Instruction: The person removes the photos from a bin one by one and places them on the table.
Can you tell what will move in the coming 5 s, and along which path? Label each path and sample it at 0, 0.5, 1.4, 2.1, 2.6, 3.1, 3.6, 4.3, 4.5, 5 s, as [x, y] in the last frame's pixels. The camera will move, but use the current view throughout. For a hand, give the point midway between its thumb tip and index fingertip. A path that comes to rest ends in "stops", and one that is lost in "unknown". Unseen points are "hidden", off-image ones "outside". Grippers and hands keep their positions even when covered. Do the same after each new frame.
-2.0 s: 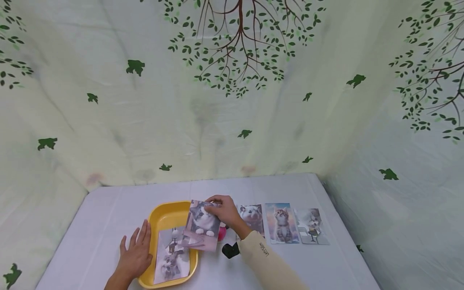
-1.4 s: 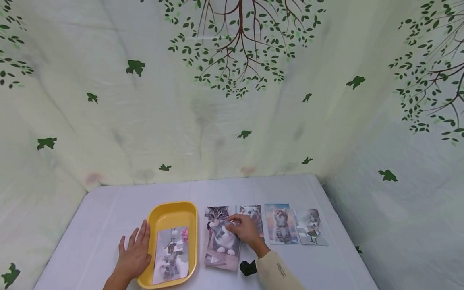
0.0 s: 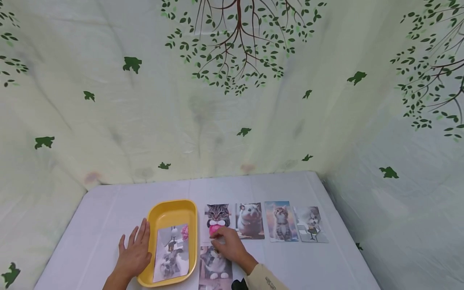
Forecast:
pale cat photo with pink flower: [172, 254] [172, 254] [171, 255] [172, 256] [170, 255] [170, 256] [171, 255] [173, 249] [173, 246] [178, 233]
right hand: [205, 239] [176, 231] [159, 239] [160, 238] [159, 232] [161, 232] [163, 230] [167, 225] [167, 222] [178, 204]

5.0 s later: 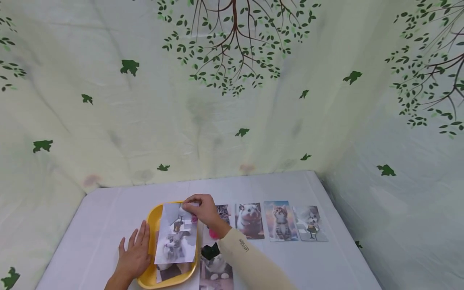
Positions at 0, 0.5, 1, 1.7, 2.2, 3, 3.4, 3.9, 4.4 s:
pale cat photo with pink flower: [178, 234] [214, 235] [248, 258] [255, 267] [253, 257] stops
black and white panda photo: [173, 271] [173, 271] [173, 271] [173, 271] [173, 271] [173, 271] [171, 248] [170, 248] [165, 249]
right hand: [177, 206] [211, 208] [240, 230] [246, 243] [238, 233] [164, 232] [158, 233] [162, 233] [159, 238]

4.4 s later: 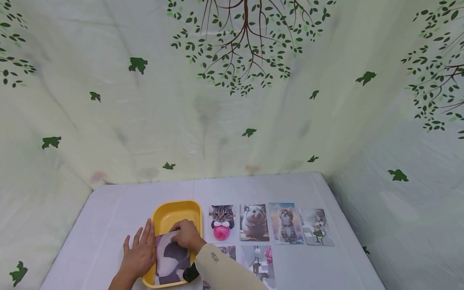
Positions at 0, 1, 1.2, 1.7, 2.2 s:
black and white panda photo: [173, 257] [182, 238] [197, 229] [256, 240] [299, 266]
right hand: [163, 237] [179, 213] [193, 204] [248, 213] [287, 242]

